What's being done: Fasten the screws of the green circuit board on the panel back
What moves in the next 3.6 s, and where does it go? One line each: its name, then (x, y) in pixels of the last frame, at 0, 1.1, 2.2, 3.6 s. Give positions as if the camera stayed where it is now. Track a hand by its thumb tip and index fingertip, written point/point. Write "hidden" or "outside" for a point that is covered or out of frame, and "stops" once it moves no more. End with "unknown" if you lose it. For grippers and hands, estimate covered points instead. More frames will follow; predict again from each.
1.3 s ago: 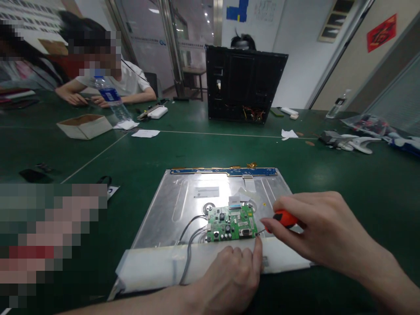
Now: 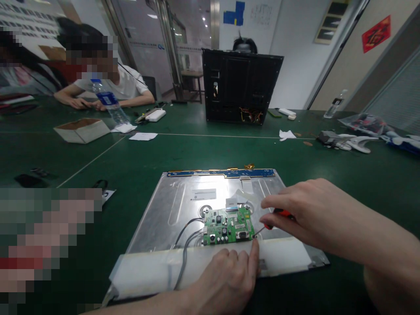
right hand: (265, 218)/(266, 216) (268, 228)/(262, 215) (269, 217)/(269, 213) (270, 220)/(261, 211)

